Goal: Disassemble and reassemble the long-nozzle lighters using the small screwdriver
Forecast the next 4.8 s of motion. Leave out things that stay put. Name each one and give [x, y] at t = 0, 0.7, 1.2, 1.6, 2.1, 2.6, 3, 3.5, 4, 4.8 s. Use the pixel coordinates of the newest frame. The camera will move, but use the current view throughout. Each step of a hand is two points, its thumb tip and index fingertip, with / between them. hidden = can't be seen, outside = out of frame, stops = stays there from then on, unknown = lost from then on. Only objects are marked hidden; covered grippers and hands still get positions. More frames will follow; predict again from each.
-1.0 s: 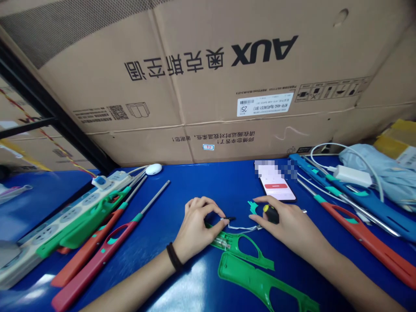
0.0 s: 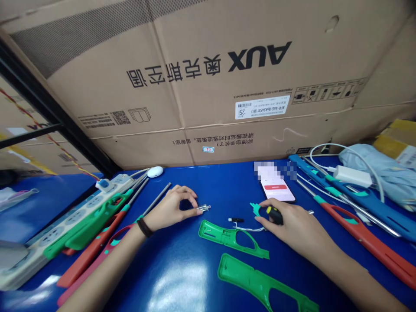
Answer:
black and yellow screwdriver: [275, 215] [275, 215] [277, 212] [275, 216] [278, 211] [280, 210] [285, 221] [279, 226] [279, 228] [277, 229]
green lighter housing half: [233, 239] [233, 240] [232, 240] [236, 243] [257, 233] [254, 239] [254, 239] [254, 239] [254, 239] [241, 242]
teal lighter trigger: [255, 209] [255, 209] [256, 204] [254, 211] [261, 209] [260, 207] [257, 224] [254, 227] [253, 230] [253, 232]
black igniter with white wire: [237, 220] [237, 220] [237, 220] [237, 220] [248, 215] [246, 214] [243, 226] stops
left hand: [202, 212]/[197, 209] [210, 229]/[211, 232] [198, 210]/[198, 212] [236, 232]/[236, 221] [248, 221]/[249, 212] [245, 212]/[244, 212] [238, 226]/[240, 227] [239, 229]/[243, 224] [240, 232]/[245, 227] [236, 229]/[245, 224]
right hand: [260, 216]/[261, 210] [261, 216]/[260, 210] [264, 211]/[261, 203] [259, 216]/[256, 207] [266, 214]/[265, 207] [265, 212]/[262, 203] [261, 232]/[258, 221] [260, 234]/[254, 224] [259, 236]/[252, 225] [258, 237]/[252, 227]

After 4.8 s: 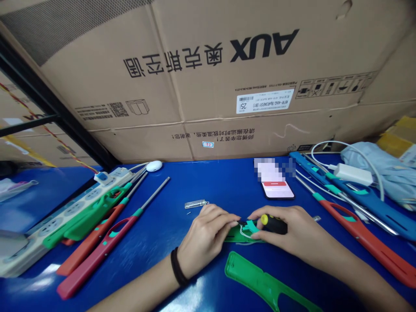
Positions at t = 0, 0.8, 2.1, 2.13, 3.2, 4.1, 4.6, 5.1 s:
black and yellow screwdriver: [274, 224] [278, 227] [276, 224] [276, 224] [279, 218] [276, 216] [275, 212] [270, 214]
green lighter housing half: [239, 237] [238, 236] [244, 235] [244, 235] [245, 234] stops
left hand: [234, 224]/[242, 220] [238, 226]/[240, 228] [240, 232]/[248, 229] [240, 233]/[247, 230] [243, 242]/[249, 229] stops
right hand: [255, 232]/[250, 222] [254, 238]/[251, 228] [260, 235]/[254, 228] [260, 235]/[254, 227] [265, 233]/[258, 226] [259, 226]/[257, 224] [260, 230]/[257, 222] [255, 234]/[255, 222]

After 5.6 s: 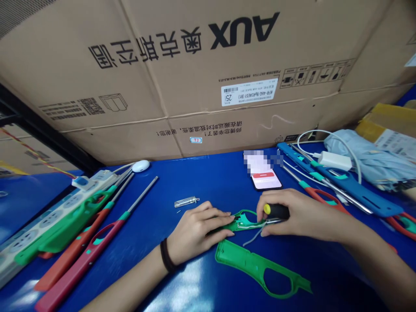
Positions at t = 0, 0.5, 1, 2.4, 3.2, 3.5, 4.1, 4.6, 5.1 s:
black and yellow screwdriver: [276, 211] [274, 214] [270, 214] [267, 220] [262, 222] stops
clear lighter gas tank: [186, 202] [186, 202] [186, 202] [186, 202] [222, 224] stops
metal lighter nozzle tube: [273, 221] hidden hidden [318, 211] [313, 212] stops
left hand: [233, 236]/[237, 220] [233, 236]/[237, 220] [230, 234]/[244, 222] [196, 202]/[193, 199] [225, 230]/[228, 223] stops
right hand: [260, 234]/[260, 224] [261, 223]/[260, 225] [260, 223]/[258, 225] [261, 229]/[259, 231] [249, 228]/[249, 231] stops

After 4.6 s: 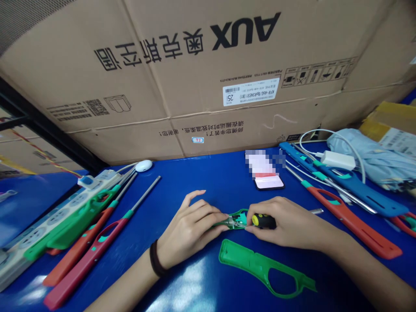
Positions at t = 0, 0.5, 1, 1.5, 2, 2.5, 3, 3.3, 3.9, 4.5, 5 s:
right hand: [250, 228]/[253, 230] [251, 227]/[252, 229] [250, 227]/[252, 229] [250, 227]/[252, 229] [251, 228]/[252, 229] [249, 226]/[245, 228] [249, 223]/[243, 226] [249, 224]/[243, 226] [249, 223]/[243, 226] [249, 225]/[244, 227] [246, 222]/[242, 224]

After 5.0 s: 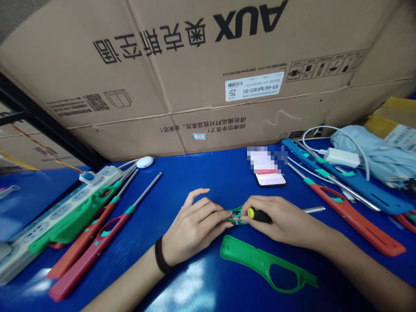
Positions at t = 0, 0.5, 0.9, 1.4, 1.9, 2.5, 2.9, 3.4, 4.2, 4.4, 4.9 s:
black and yellow screwdriver: [259, 216] [259, 216] [259, 216] [260, 211] [260, 215] [266, 206] [272, 196] [281, 207] [273, 210] [273, 209] [276, 201]
green lighter housing half: [235, 218] [235, 217] [235, 218] [236, 218] [234, 217] [233, 216] [233, 215] [234, 214] [232, 212] [232, 212] [226, 211]
clear lighter gas tank: [230, 219] [230, 220] [231, 220] [230, 217] [226, 216] [225, 218] [220, 216] [221, 215] [222, 213] [222, 212] [208, 211]
metal lighter nozzle tube: [314, 210] [314, 210] [314, 210] [314, 210] [314, 210] [314, 210] [314, 210] [262, 217] [259, 215] [258, 216] [268, 216]
left hand: [229, 223]/[234, 217] [231, 224]/[235, 217] [230, 226]/[235, 218] [229, 225]/[234, 214] [220, 221]/[231, 215] [219, 231]/[229, 222] [218, 222]/[224, 222] [223, 227]/[231, 216] [221, 222]/[232, 218] [220, 221]/[232, 216] [205, 201]/[212, 192]
right hand: [248, 218]/[244, 220] [248, 220]/[243, 222] [248, 219]/[245, 222] [245, 221]/[242, 214] [246, 221]/[244, 218] [250, 215]/[248, 207] [255, 200]/[254, 194] [267, 218]/[268, 219] [264, 217]/[272, 222] [262, 216]/[270, 221] [260, 207]/[256, 205]

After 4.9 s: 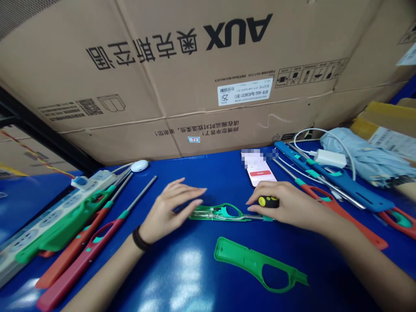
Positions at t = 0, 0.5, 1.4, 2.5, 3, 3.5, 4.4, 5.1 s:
black and yellow screwdriver: [268, 202] [267, 209] [270, 206] [258, 218] [257, 217] [258, 218] [256, 214] [252, 221]
green lighter cover half: [258, 263] [258, 263] [219, 211] [217, 211] [217, 211] [217, 213] [217, 213] [221, 211]
metal lighter nozzle tube: [261, 218] hidden hidden hidden hidden hidden hidden [301, 213]
left hand: [199, 203]/[207, 194] [187, 212]/[184, 206] [212, 209]/[218, 204] [212, 224]/[214, 204] [208, 221]/[213, 206] [209, 225]/[214, 208] [208, 223]/[215, 205] [211, 222]/[215, 203]
right hand: [253, 209]/[250, 207] [251, 218]/[249, 217] [249, 216]/[241, 201] [244, 219]/[235, 216] [246, 220]/[236, 218] [246, 221]/[238, 220] [242, 220]/[240, 221] [241, 217]/[234, 213]

